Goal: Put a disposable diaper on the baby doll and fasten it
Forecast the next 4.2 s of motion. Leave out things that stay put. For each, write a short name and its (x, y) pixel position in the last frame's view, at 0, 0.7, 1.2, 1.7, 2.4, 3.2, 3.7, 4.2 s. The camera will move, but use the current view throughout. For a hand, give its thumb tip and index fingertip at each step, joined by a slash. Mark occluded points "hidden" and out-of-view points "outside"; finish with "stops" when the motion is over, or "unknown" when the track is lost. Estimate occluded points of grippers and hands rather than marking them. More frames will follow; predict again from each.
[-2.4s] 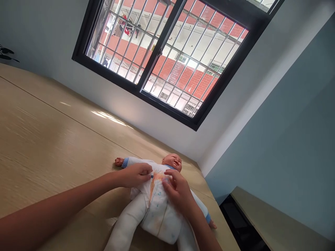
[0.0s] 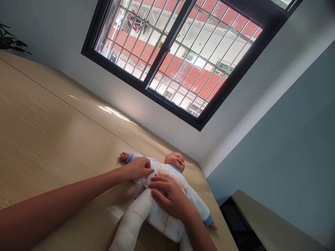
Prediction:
white printed disposable diaper: (163, 212) (164, 212) (163, 215) (164, 214) (164, 214) (166, 220) (162, 216) (167, 217)
left hand: (151, 172)/(147, 172) (148, 174)/(149, 171) (145, 184)/(144, 181) (140, 181)/(137, 175) (138, 177)/(140, 173) (159, 178)/(158, 174) unknown
right hand: (153, 192)/(147, 190) (159, 186)/(154, 182) (153, 188)/(145, 187) (147, 189)/(143, 187) (147, 186)/(155, 197) (150, 193)/(149, 192) (162, 198)/(156, 190) (179, 192)/(175, 195)

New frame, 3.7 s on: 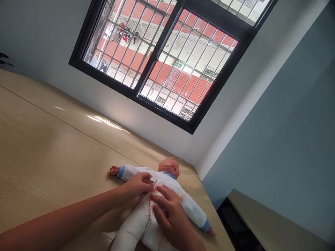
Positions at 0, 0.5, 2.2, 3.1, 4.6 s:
white printed disposable diaper: (154, 227) (160, 227) (164, 222) (165, 229) (161, 229)
right hand: (154, 207)/(148, 199) (170, 198)/(167, 202) (182, 214)/(184, 213) (180, 202)/(184, 210) (181, 200)/(184, 207)

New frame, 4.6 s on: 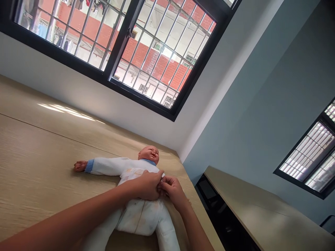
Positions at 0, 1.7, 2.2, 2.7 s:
white printed disposable diaper: (140, 211) (141, 203) stops
left hand: (157, 194)/(165, 179) (125, 185)/(135, 190) unknown
right hand: (159, 182)/(162, 188) (156, 198)/(160, 199) stops

